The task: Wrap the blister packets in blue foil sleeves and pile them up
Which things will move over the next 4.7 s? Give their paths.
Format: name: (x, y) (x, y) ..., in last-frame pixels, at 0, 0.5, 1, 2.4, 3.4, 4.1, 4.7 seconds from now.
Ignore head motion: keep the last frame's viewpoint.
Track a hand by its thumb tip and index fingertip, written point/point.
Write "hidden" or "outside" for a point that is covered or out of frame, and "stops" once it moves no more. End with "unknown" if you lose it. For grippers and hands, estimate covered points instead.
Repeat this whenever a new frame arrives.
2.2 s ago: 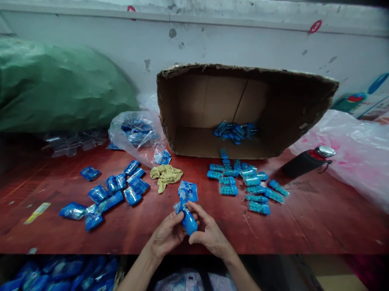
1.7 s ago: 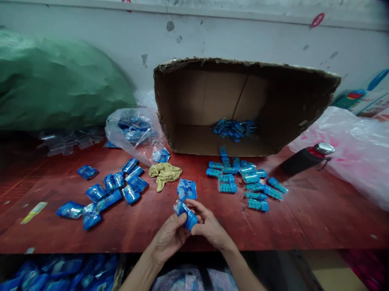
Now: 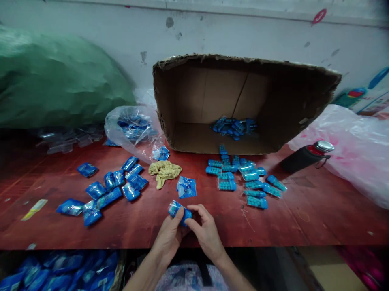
blister packet in blue foil sleeve: (180, 213) (182, 213) (180, 212) (70, 189) stops
left hand: (184, 208)/(187, 210) (185, 210)/(190, 210) (185, 212)/(188, 211) (167, 181)/(166, 171) (183, 192)/(180, 189) (180, 191)/(181, 190) (189, 192)/(187, 190)
right hand: (188, 220)/(187, 209) (187, 224)/(186, 205) (186, 220)/(186, 206) (186, 187)/(185, 184) (190, 190)/(186, 193) (184, 190)/(186, 197) (188, 190)/(190, 195)

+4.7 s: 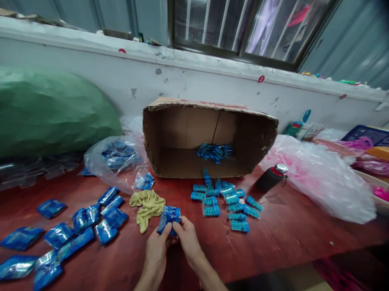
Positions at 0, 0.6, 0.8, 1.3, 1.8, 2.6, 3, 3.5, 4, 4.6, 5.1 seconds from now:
blue foil sleeve: (168, 224) (173, 227) (171, 229) (167, 230) (166, 232) (163, 233) (161, 233) (164, 235) (168, 238) (172, 239) (173, 240)
teal blister packet: (211, 212) (211, 212) (211, 210) (189, 225) (183, 231) (182, 234) (171, 241) (173, 239) (173, 244) (177, 245) (179, 245)
left hand: (175, 224)/(173, 221) (175, 226)/(174, 227) (168, 229)/(169, 231) (160, 231)/(163, 237) (161, 229)/(162, 235) unknown
right hand: (174, 221)/(175, 227) (183, 220)/(182, 233) (208, 213)/(205, 211) (191, 227)/(191, 222) (184, 231)/(186, 224) (182, 230)/(182, 226) (174, 243)/(170, 232) (177, 236)/(179, 227) (176, 251)/(176, 219) (179, 249)/(177, 222) (182, 248)/(178, 221)

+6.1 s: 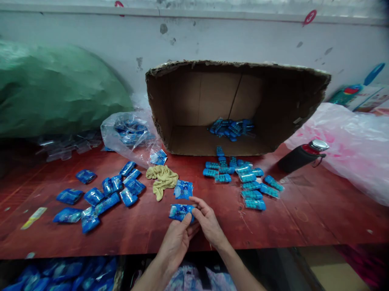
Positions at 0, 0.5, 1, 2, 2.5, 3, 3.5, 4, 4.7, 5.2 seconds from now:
left hand: (192, 212)/(195, 209) (181, 204)/(183, 202) (171, 200)/(173, 201) (178, 207)/(181, 206) (183, 210)/(183, 209) (177, 203)/(178, 205) (174, 200)/(177, 205) (179, 210)/(182, 207) (184, 212)/(187, 215) (176, 206)/(178, 210)
right hand: (193, 208)/(189, 198) (188, 216)/(188, 201) (183, 219)/(187, 203) (184, 224)/(187, 200) (184, 229)/(184, 204) (185, 219)/(186, 213) (185, 220)/(186, 210) (185, 229)/(186, 206) (185, 231)/(183, 208) (187, 222)/(187, 213)

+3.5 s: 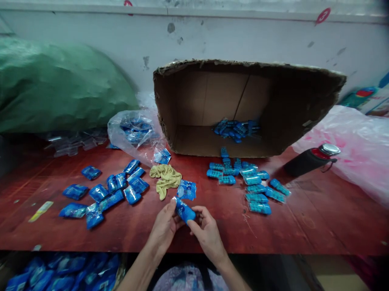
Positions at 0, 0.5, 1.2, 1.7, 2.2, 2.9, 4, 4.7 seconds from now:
blue foil sleeve: (184, 210) (183, 213) (185, 216) (185, 213) (184, 209) (189, 199) (182, 218) (128, 197)
teal blister packet: (187, 213) (187, 218) (187, 220) (188, 216) (187, 212) (192, 203) (184, 222) (128, 198)
left hand: (178, 200)/(180, 205) (183, 210)/(186, 207) (188, 213)/(191, 216) (180, 207)/(182, 211) (166, 200)/(169, 191) (176, 194)/(179, 195) (183, 216)/(188, 220) (137, 200)/(126, 192)
right hand: (189, 221)/(190, 211) (189, 230)/(189, 206) (189, 232)/(187, 209) (190, 223)/(190, 214) (190, 218)/(193, 214) (192, 210)/(196, 204) (186, 234)/(183, 211) (191, 194)/(191, 190)

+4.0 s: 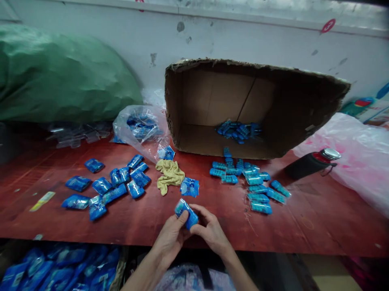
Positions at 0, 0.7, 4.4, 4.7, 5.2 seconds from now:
blue foil sleeve: (187, 213) (133, 190) hidden hidden hidden
teal blister packet: (189, 217) (133, 191) hidden hidden hidden
blue foil sleeve: hidden (190, 186) (205, 132) (217, 123) (228, 131)
left hand: (188, 211)/(193, 215) (142, 193)/(131, 185) (207, 132)/(205, 135) (218, 123)/(216, 123) (230, 128)/(231, 130)
right hand: (191, 229)/(188, 206) (194, 191)/(194, 188) (261, 125)/(262, 123) (255, 122)/(256, 120) (248, 137)/(245, 131)

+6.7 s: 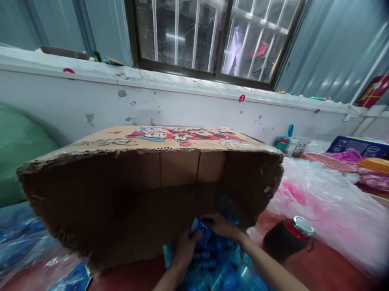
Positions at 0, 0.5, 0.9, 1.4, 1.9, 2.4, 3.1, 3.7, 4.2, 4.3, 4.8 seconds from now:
blue foil sleeve: (187, 209) (172, 238) (181, 254) outside hidden outside outside outside outside outside outside
heap of teal blister packets: (218, 259) outside (220, 274) (216, 286) stops
right hand: (204, 222)/(196, 220) (203, 270)/(196, 253) outside outside outside outside unknown

